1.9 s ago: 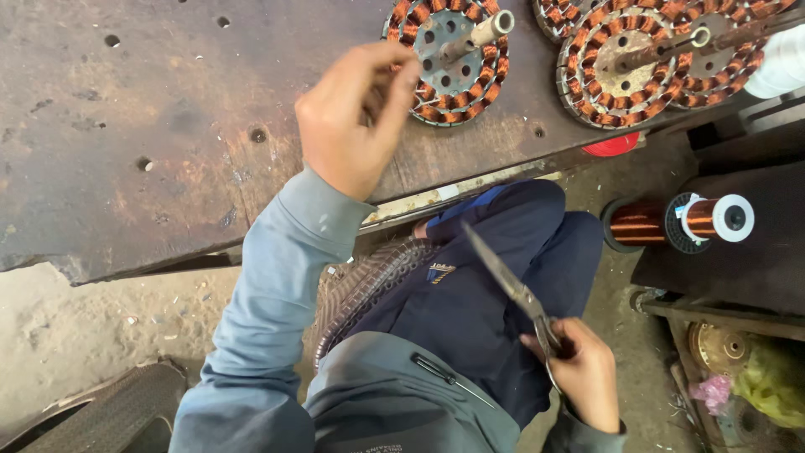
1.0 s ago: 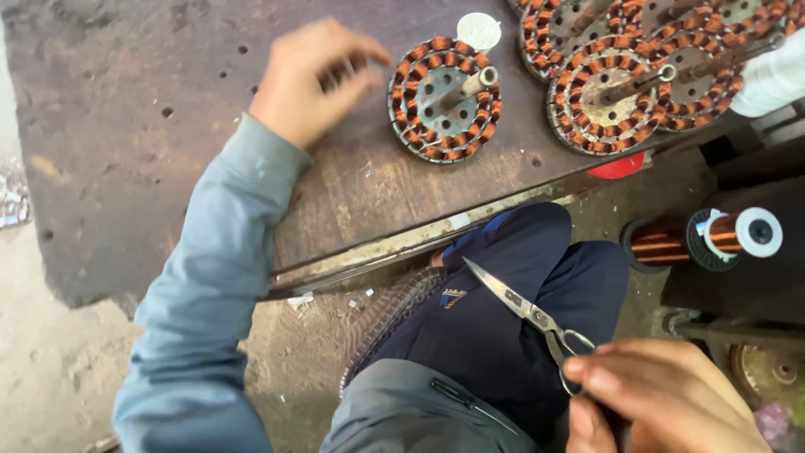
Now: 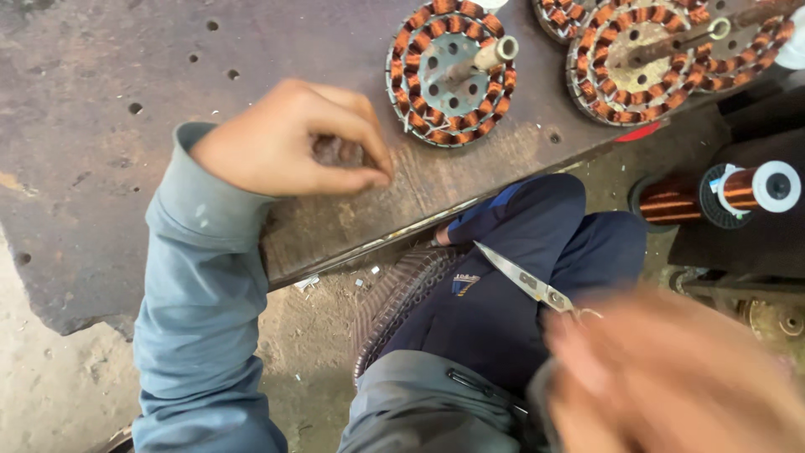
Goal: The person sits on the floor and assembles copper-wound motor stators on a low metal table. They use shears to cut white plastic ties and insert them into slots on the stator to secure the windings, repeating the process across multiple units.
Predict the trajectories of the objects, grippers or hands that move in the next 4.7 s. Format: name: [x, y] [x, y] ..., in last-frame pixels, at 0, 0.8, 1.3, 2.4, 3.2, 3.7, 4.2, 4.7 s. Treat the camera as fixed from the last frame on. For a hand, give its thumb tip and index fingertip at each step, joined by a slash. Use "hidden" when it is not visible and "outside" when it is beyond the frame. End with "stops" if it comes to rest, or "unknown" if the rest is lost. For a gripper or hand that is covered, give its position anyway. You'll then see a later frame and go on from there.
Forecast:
left hand: [375, 184]/[382, 168] [372, 142]/[389, 117] [368, 148]/[372, 130] [367, 136]/[384, 120] [366, 146]/[370, 130] [371, 145]/[375, 127] [375, 150]/[387, 138] [414, 159]/[420, 149]
right hand: [545, 297]/[547, 284] [428, 146]/[435, 138] [450, 137]/[457, 133] [428, 159]/[430, 142] [432, 159]/[435, 142] [424, 162]/[431, 148] [415, 174]/[416, 157] [409, 180]/[425, 167]

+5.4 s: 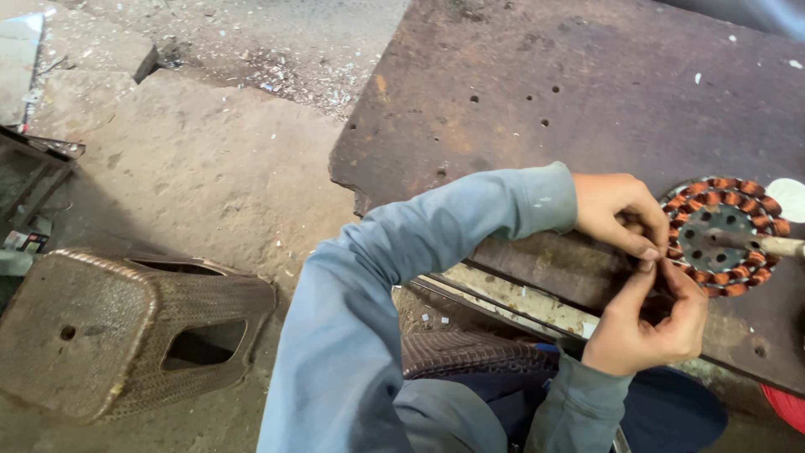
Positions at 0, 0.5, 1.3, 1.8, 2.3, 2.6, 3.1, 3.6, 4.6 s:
left hand: [650, 259]/[658, 260] [655, 239]/[663, 239] [643, 212]/[657, 208] [673, 209]/[690, 205] [654, 252]/[669, 231] [668, 251]/[705, 209] [669, 253]/[698, 233] [673, 243]/[690, 231] [667, 245]/[680, 234]
right hand: [651, 261]/[662, 269] [667, 243]/[679, 247] [663, 235]/[706, 233] [701, 254]/[719, 246] [677, 252]/[658, 250] [664, 255]/[664, 251] [689, 262]/[697, 265] [683, 252]/[697, 254] [693, 258]/[705, 256]

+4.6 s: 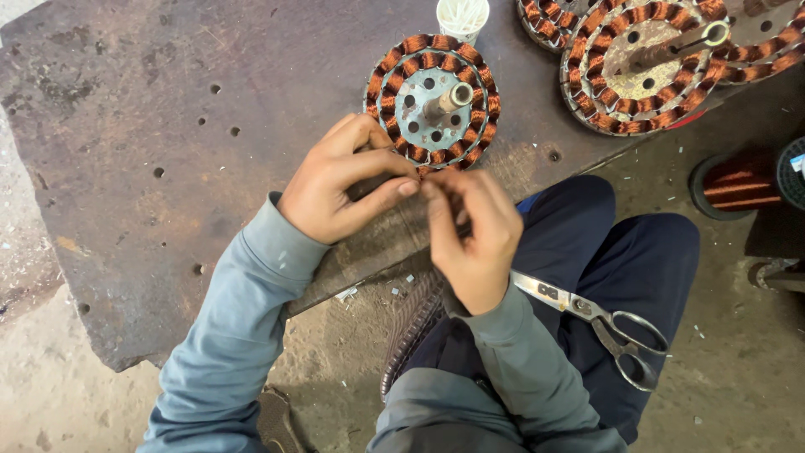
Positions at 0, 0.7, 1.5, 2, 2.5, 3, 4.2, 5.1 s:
large metal shears: [580, 305] [580, 305] [580, 305] [592, 318] [498, 320] [359, 341] [343, 304] [348, 297]
right hand: [432, 186]/[436, 180] [422, 188]/[430, 181] [756, 222]/[724, 210] [627, 386]/[622, 352] [527, 373]/[542, 370] [362, 364]/[385, 385] [330, 334]/[356, 328] [354, 314]/[361, 320]

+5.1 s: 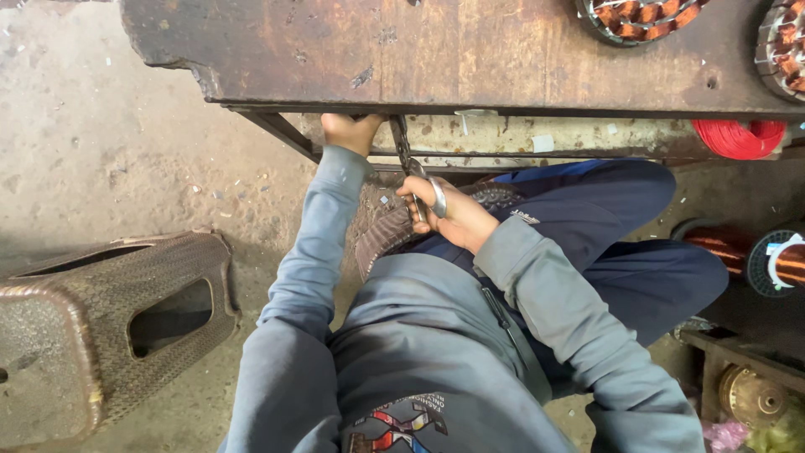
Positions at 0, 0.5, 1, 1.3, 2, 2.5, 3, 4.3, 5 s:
large metal shears: [413, 167] [414, 168] [406, 160] [414, 161] [563, 295] [547, 310] stops
copper-wound stator with blue-grey hub: [644, 5] [644, 5] [644, 5] [644, 5] [644, 5] [644, 5] [644, 5] [724, 24] outside
short white plastic tie: hidden hidden hidden hidden [402, 146] [563, 227] [674, 160] [702, 152] [742, 155]
left hand: [385, 114]/[375, 106] [381, 112]/[367, 96] [399, 96]/[382, 77] [402, 98]/[386, 77] [388, 150]/[404, 133] [556, 230]/[597, 197] [717, 156]/[775, 78] outside outside
right hand: [412, 185]/[410, 196] [421, 191]/[423, 202] [414, 187]/[418, 200] [420, 193]/[423, 201] [572, 339]/[599, 329] [635, 329]/[661, 294] [745, 202]/[753, 184] [720, 176]/[726, 163] [784, 170]/[785, 163]

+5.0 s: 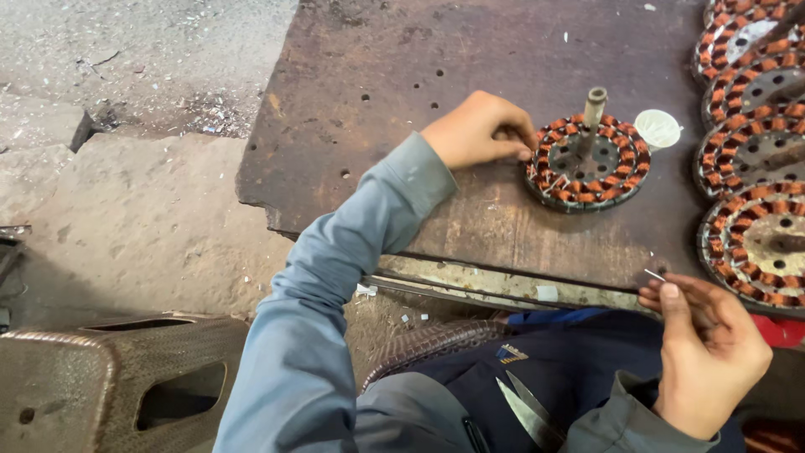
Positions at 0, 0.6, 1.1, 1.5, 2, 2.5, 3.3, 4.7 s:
large metal shears: [535, 415] [535, 415] [535, 415] [535, 415] [535, 415] [535, 415] outside [544, 405]
short white plastic tie: [655, 276] [676, 290] [648, 278] [614, 270] [632, 256] stops
left hand: [528, 158]/[537, 141] [433, 38]/[426, 49] unknown
right hand: [667, 284]/[669, 279] [697, 290]/[710, 291] [673, 272]/[696, 277] [637, 262]/[649, 269] [688, 284]/[697, 289] [762, 323]/[766, 331] outside outside/[531, 451]

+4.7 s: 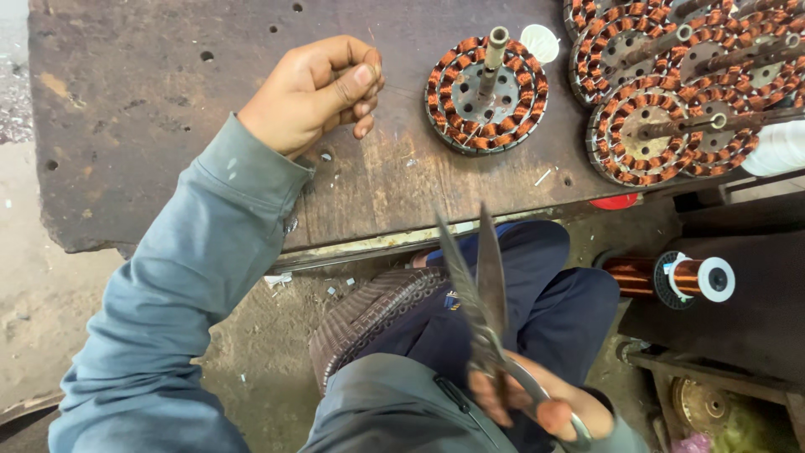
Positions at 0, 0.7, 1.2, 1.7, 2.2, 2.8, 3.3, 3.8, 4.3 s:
large metal shears: [488, 346] [418, 222] [514, 346] [507, 350] [501, 313] stops
copper-wound stator with blue-grey hub: [487, 96] [487, 96] [487, 96] [471, 60] [487, 100] [478, 86] [480, 72] [469, 76] [467, 68]
short white plastic tie: [542, 177] [542, 177] [542, 177] [542, 177] hidden hidden hidden [524, 192] [531, 187]
left hand: [368, 71]/[377, 80] [340, 57]/[351, 60] [321, 77]/[318, 50] [401, 69]/[408, 50] [426, 104]/[437, 97] [432, 110]/[438, 103] [445, 107]/[450, 101] [439, 95]/[438, 89] [449, 111]/[449, 101]
right hand: [539, 392]/[486, 392] [464, 252]/[443, 302] [524, 391]/[552, 375] [525, 417]/[535, 389] [512, 208]/[521, 165] [507, 190]/[525, 140] [532, 189]/[534, 159] [538, 193]/[536, 170] [538, 176]/[548, 169]

